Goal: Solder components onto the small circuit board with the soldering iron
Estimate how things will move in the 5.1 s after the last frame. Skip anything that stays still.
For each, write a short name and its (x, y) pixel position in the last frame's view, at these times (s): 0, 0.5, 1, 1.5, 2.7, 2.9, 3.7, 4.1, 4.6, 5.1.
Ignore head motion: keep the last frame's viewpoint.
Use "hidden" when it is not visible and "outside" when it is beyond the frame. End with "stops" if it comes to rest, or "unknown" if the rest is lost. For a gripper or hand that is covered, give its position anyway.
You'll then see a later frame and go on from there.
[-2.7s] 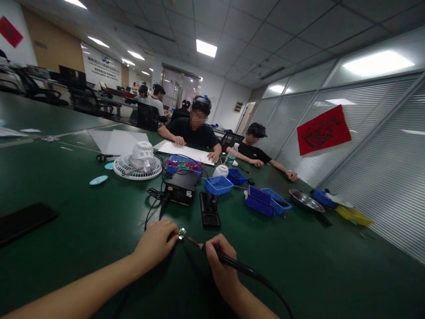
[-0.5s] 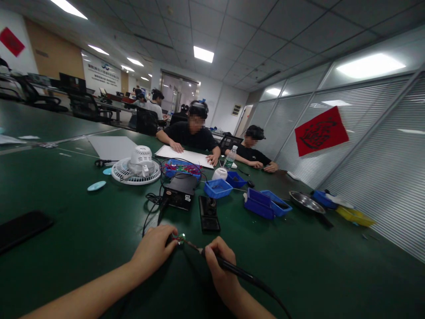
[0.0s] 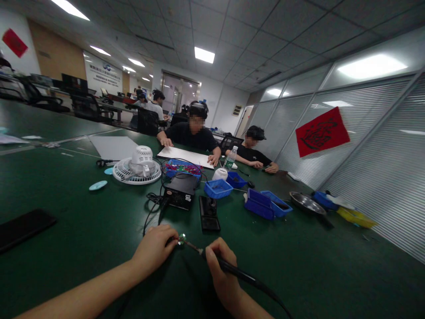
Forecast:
black soldering iron: (223, 264) (222, 261) (223, 255) (221, 257) (226, 260) (224, 262) stops

